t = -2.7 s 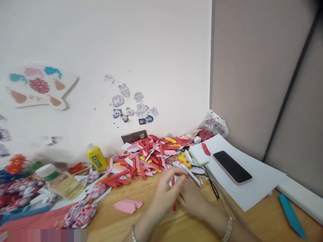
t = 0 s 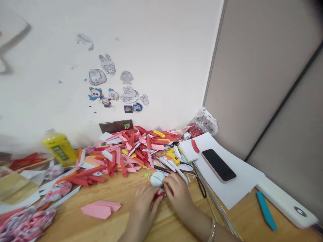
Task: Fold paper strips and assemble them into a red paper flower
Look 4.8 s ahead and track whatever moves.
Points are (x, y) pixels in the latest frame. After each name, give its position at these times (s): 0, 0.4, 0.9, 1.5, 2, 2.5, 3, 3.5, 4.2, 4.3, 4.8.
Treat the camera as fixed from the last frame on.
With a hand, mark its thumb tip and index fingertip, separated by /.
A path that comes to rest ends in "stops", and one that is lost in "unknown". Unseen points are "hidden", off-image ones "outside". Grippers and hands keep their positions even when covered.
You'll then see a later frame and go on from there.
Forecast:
red paper flower: (160, 194) (164, 200) (159, 191) (159, 192) (161, 194) (162, 210) (162, 209) (162, 208) (161, 202) stops
left hand: (161, 196)/(164, 193) (161, 191)/(163, 191) (157, 194)/(160, 189) (155, 194)/(159, 193) (156, 196)/(160, 197) (163, 200)/(159, 201) (162, 197)/(158, 201) (162, 196)/(160, 199) (159, 200)/(161, 199) (159, 199)/(161, 198) (161, 198)/(159, 201)
right hand: (167, 184)/(162, 186) (166, 184)/(165, 181) (161, 190)/(161, 192) (161, 193)/(161, 194) (160, 194)/(162, 198) (161, 205)/(164, 200) (161, 202)/(165, 198) (162, 196)/(163, 195) (165, 194)/(164, 197) (164, 194)/(163, 196) (162, 197)/(162, 193)

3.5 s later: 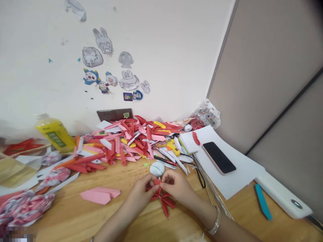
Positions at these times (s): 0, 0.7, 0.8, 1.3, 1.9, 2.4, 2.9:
red paper flower: (160, 196) (160, 191) (160, 190) (161, 191) (160, 190) (161, 190) (153, 195)
left hand: (161, 185)/(159, 188) (158, 189)/(160, 188) (158, 188)/(160, 187) (160, 187)/(158, 189) (155, 186)/(158, 190) (154, 190)/(159, 191) (157, 185)/(157, 188)
right hand: (161, 185)/(162, 184) (164, 183)/(163, 186) (164, 184)/(162, 185) (161, 186)/(162, 182) (161, 186)/(162, 187) (164, 187)/(161, 189) (160, 190)/(153, 193)

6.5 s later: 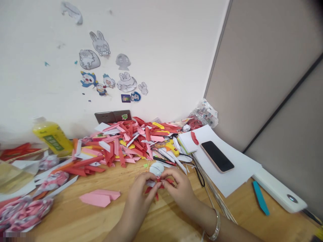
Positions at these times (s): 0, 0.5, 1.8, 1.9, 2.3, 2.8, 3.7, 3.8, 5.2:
red paper flower: (157, 186) (158, 187) (156, 191) (156, 190) (156, 193) (154, 203) (155, 204) (155, 204) (149, 205)
left hand: (157, 183)/(157, 181) (158, 181)/(156, 183) (160, 185)/(156, 187) (160, 184)/(156, 187) (160, 185)/(155, 186) (160, 191)/(154, 191) (160, 193)/(154, 194) (161, 194)/(154, 195) (157, 183)/(154, 190)
right hand: (164, 180)/(161, 180) (163, 180)/(161, 179) (162, 185)/(159, 184) (162, 185)/(159, 183) (161, 186)/(161, 185) (159, 193)/(160, 189) (156, 195)/(158, 191) (157, 197)/(159, 193) (157, 197)/(154, 201)

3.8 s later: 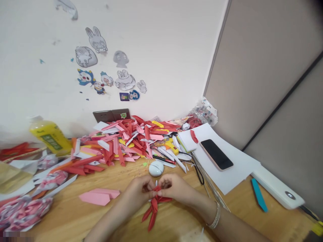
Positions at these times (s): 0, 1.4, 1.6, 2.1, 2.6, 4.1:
red paper flower: (154, 202) (149, 203) (150, 201) (148, 203) (148, 203) (147, 209)
left hand: (160, 192)/(153, 194) (156, 182)/(153, 189) (158, 180)/(154, 186) (157, 179)/(152, 186) (157, 179)/(152, 186) (158, 184)/(155, 190)
right hand: (156, 195)/(158, 191) (156, 195)/(153, 199) (156, 192)/(153, 192) (157, 195)/(152, 200) (156, 195)/(149, 198) (153, 200)/(150, 203)

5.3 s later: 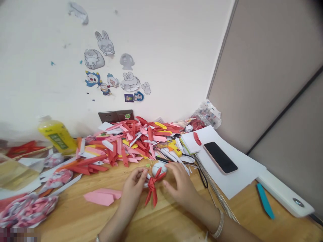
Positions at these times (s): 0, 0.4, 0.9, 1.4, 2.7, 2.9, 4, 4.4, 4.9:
red paper flower: (152, 184) (158, 184) (163, 186) (164, 184) (164, 187) (164, 187) (163, 187) (162, 189) (164, 197)
left hand: (149, 170)/(149, 174) (151, 173)/(151, 177) (159, 180)/(159, 180) (163, 184)/(163, 184) (162, 187)/(165, 186) (162, 186)/(165, 186) (162, 185)/(161, 187) (160, 189)/(162, 191) (162, 184)/(159, 190)
right hand: (165, 183)/(163, 170) (166, 178)/(171, 179) (164, 180)/(164, 177) (165, 182)/(165, 183) (166, 185)/(165, 190) (166, 185)/(165, 189) (165, 185)/(164, 185) stops

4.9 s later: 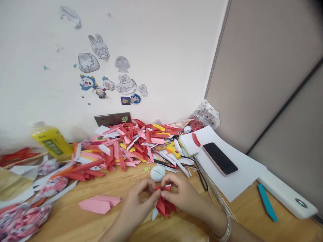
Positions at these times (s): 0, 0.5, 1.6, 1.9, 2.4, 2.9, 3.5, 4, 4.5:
red paper flower: (163, 202) (163, 209) (164, 201) (164, 207) (163, 213) (160, 210) (158, 206) (155, 204) (156, 207)
left hand: (160, 189)/(157, 195) (165, 193)/(159, 196) (161, 191)/(161, 194) (163, 194)/(161, 199) (159, 204)/(156, 206) (161, 193)/(159, 196) (159, 187)/(155, 191) (158, 184)/(156, 187) (155, 196)/(159, 198)
right hand: (162, 193)/(162, 190) (162, 197)/(165, 193) (165, 189)/(165, 191) (164, 197)/(163, 193) (166, 201)/(166, 202) (162, 202)/(158, 199) (161, 198)/(158, 196) (159, 197)/(156, 193) (159, 198)/(156, 196)

